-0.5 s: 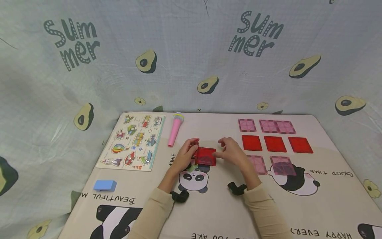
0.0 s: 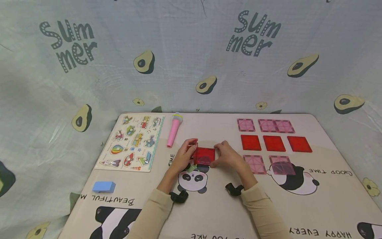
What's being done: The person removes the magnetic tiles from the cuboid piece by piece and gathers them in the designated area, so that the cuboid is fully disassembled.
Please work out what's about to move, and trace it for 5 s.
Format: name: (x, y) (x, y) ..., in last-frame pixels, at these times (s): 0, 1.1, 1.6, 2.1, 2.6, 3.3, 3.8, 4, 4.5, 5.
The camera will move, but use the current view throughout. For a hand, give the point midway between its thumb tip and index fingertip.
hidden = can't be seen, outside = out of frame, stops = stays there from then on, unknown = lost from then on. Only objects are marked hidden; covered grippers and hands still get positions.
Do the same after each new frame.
red square magnetic tile: (205, 156) (206, 154) (207, 152) (208, 151) (208, 151) (228, 144) (249, 142) (259, 141) (283, 144) (299, 151)
red square magnetic tile: (195, 153) (196, 153) (194, 153) (191, 155) (191, 155) (191, 154) (197, 157) (202, 159) (213, 166) (221, 173)
left hand: (194, 143) (192, 143) (189, 143) (186, 144) (185, 146) (184, 147) (189, 149) (192, 151) (203, 159) (212, 165)
right hand: (210, 156) (209, 155) (210, 149) (210, 147) (210, 146) (230, 139) (254, 139) (264, 138) (290, 140) (307, 149)

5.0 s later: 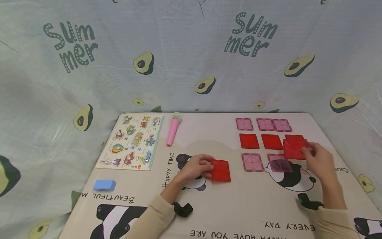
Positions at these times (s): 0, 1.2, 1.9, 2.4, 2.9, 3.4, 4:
red square magnetic tile: (296, 149) (306, 162) stops
red square magnetic tile: (220, 171) (251, 189) (259, 191) stops
left hand: (211, 163) (240, 181) (247, 183) (246, 181) (238, 175) (215, 152) unknown
right hand: (304, 147) (315, 161) (311, 162) (310, 164) (303, 151) (283, 135) unknown

